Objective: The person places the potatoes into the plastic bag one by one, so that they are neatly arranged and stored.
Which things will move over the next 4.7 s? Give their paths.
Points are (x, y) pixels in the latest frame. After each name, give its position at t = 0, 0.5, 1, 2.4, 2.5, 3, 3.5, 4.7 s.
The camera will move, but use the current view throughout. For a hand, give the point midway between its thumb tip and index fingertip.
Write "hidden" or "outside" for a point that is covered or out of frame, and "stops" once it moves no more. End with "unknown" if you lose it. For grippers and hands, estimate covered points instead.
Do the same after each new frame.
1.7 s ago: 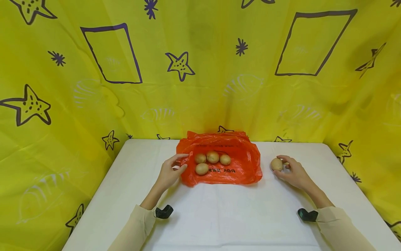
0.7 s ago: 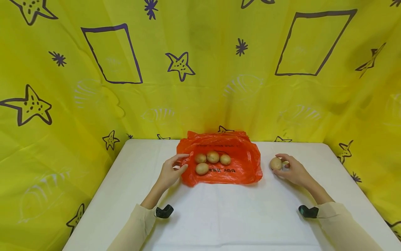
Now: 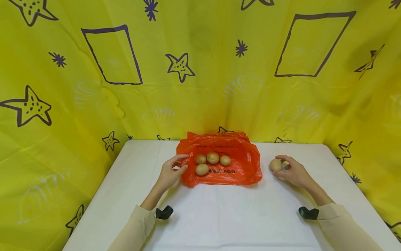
light brown potato: (276, 165) (277, 162) (277, 158) (269, 164) (268, 165) (262, 166) (251, 168) (226, 169)
right hand: (278, 166) (279, 162) (280, 157) (271, 164) (270, 165) (265, 167) (253, 170) (227, 170)

